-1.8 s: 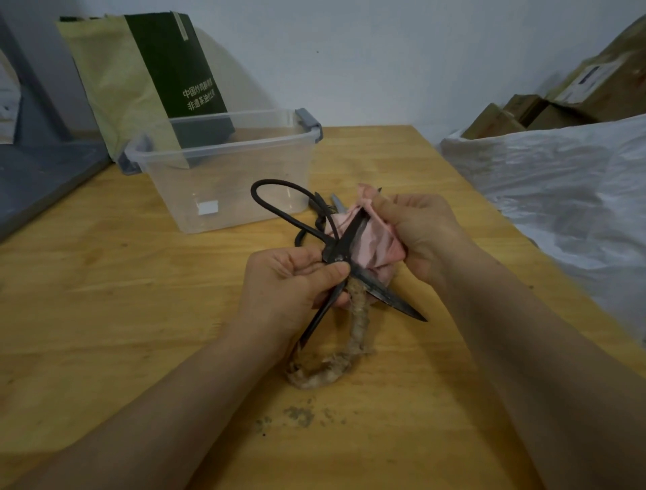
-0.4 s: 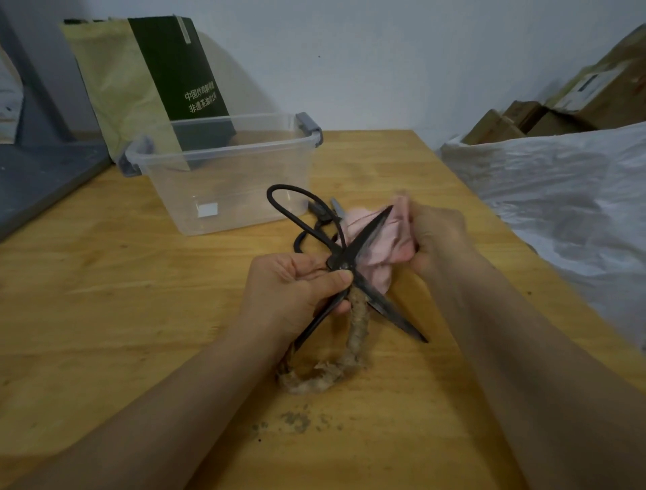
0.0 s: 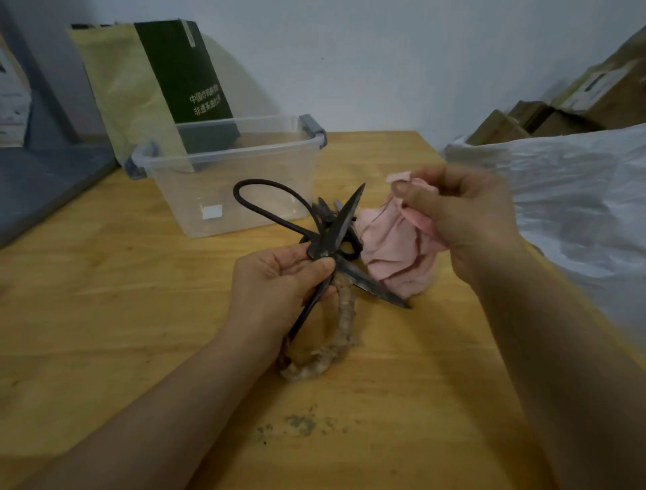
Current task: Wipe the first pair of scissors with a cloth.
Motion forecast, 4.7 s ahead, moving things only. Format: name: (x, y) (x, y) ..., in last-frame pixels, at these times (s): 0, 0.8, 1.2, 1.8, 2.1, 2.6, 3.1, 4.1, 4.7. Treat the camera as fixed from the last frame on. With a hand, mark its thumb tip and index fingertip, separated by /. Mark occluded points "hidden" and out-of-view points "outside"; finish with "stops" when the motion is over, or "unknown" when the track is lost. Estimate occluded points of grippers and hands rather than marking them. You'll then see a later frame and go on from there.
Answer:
black scissors with one wrapped handle: (324, 252) (321, 263) (317, 260) (319, 265) (317, 269) (314, 266) (316, 264) (313, 260) (320, 255)
pink cloth: (399, 240) (357, 276) (351, 277) (338, 266) (333, 271) (335, 276) (346, 277) (348, 278) (373, 269)
left hand: (333, 265)/(336, 247) (337, 285)/(337, 262) (336, 283)/(336, 257) (340, 285)/(342, 262) (338, 287)/(338, 266) (336, 290)/(335, 271) (335, 285)/(334, 261) (339, 281)/(335, 258) (334, 280)/(334, 254)
right hand: (393, 182)/(402, 176) (341, 269)/(326, 270) (325, 261)/(318, 251) (327, 247)/(314, 247) (328, 257)/(306, 255) (323, 265)/(308, 262) (323, 256)/(311, 252) (325, 259)/(320, 261) (362, 243)/(348, 245)

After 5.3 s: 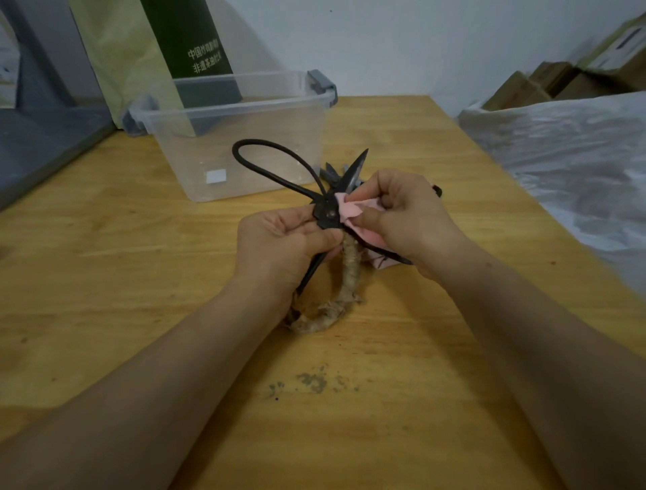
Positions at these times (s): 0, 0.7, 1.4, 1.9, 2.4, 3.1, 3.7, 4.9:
black scissors with one wrapped handle: (328, 214) (335, 213) (340, 212) (342, 212) (342, 212) (344, 216) (356, 214) (332, 204)
pink cloth: (369, 227) (389, 212) (385, 231) (383, 229) (382, 225) (384, 227) (395, 211) (379, 232)
left hand: (346, 237)/(345, 209) (350, 237)/(347, 207) (353, 235)/(349, 204) (356, 236)/(353, 205) (355, 237)/(354, 206) (358, 239)/(362, 213) (366, 242)/(371, 212) (344, 225)/(339, 198)
right hand: (346, 213)/(350, 202) (368, 176)/(371, 168) (350, 201)/(349, 188) (351, 200)/(360, 179) (349, 199)/(357, 178) (354, 198)/(363, 183) (376, 167)/(392, 158) (342, 208)/(348, 208)

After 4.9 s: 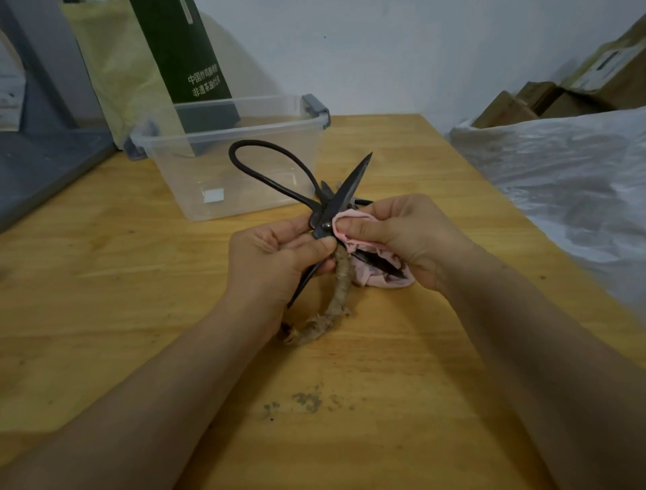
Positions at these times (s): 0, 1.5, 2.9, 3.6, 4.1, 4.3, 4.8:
black scissors with one wrapped handle: (325, 224) (319, 219) (267, 177) (314, 155) (330, 152) (321, 157) (265, 169)
pink cloth: (371, 251) (372, 260) (397, 275) (402, 269) (390, 271) (389, 272) (351, 298)
left hand: (337, 244)/(332, 219) (329, 239)/(325, 212) (279, 199)/(274, 171) (222, 172)/(226, 171) (318, 238)/(310, 221) (317, 242)/(298, 203) (304, 193)/(311, 197)
right hand: (335, 228)/(341, 227) (329, 234)/(335, 234) (337, 205)/(342, 235) (360, 203)/(354, 217) (356, 204)/(351, 211) (353, 205)/(351, 214) (282, 252)/(280, 244)

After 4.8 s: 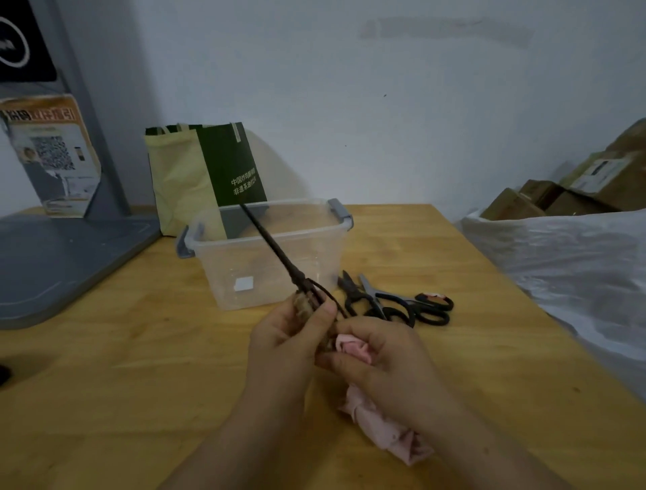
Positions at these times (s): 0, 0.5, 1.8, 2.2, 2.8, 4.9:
black scissors with one wrapped handle: (300, 280) (322, 293) (346, 305) (349, 309) (353, 310) (355, 288)
pink cloth: (380, 412) (415, 387) (391, 342) (416, 332) (448, 320) (423, 399)
left hand: (334, 302)/(340, 305) (328, 314)/(344, 309) (360, 292)/(349, 288) (354, 320)/(345, 325) (354, 320)/(342, 320) (345, 291)/(340, 286)
right hand: (312, 358)/(311, 350) (372, 323)/(369, 311) (370, 290)/(357, 268) unknown

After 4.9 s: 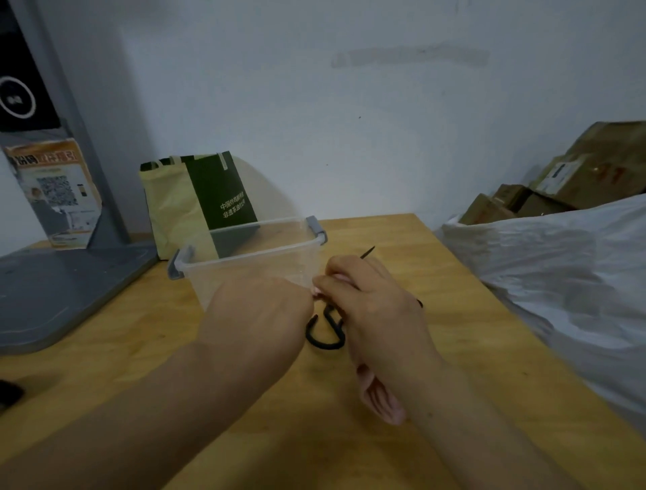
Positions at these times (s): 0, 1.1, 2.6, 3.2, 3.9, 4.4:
black scissors with one wrapped handle: (319, 295) (310, 305) (306, 330) (307, 322) (321, 333) (334, 327)
pink cloth: (376, 386) (370, 379) (376, 363) (380, 393) (308, 297) (307, 272)
left hand: (310, 298)/(307, 294) (304, 301)/(299, 300) (311, 326)/(300, 322) (309, 318)/(321, 333) (327, 325)/(335, 349) (344, 330)/(351, 346)
right hand: (333, 296)/(319, 277) (320, 288)/(329, 294) (352, 281)/(348, 277) (324, 364)/(321, 348) (303, 298)/(295, 284) (304, 255)/(306, 252)

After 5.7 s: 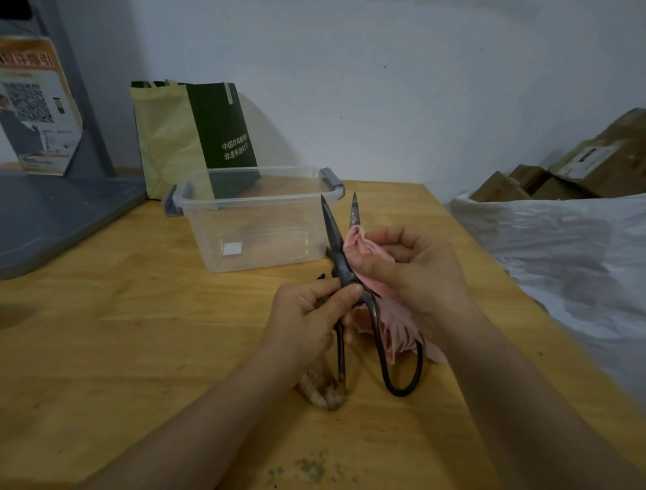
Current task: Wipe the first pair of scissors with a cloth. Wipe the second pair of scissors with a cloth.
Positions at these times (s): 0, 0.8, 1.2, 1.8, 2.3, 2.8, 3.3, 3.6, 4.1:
black scissors with one wrapped handle: (350, 283) (334, 293) (323, 285) (309, 263) (259, 283) (109, 357) (153, 380) stops
pink cloth: (389, 303) (383, 299) (396, 281) (384, 339) (374, 345) (375, 342) (404, 318) (429, 316) (425, 324)
left hand: (356, 288)/(362, 308) (352, 290)/(361, 303) (344, 280)/(349, 303) (285, 252)/(334, 259) (255, 289)/(271, 285) (173, 337)/(158, 333) (243, 295)/(223, 286) (341, 297)/(334, 297) (341, 288)/(347, 298)
right hand: (351, 254)/(362, 241) (339, 254)/(347, 240) (396, 219)/(378, 206) (347, 270)/(343, 298) (334, 273)/(325, 299) (340, 271)/(335, 287) (381, 255)/(379, 262) (419, 239)/(418, 243) (415, 251)/(415, 254)

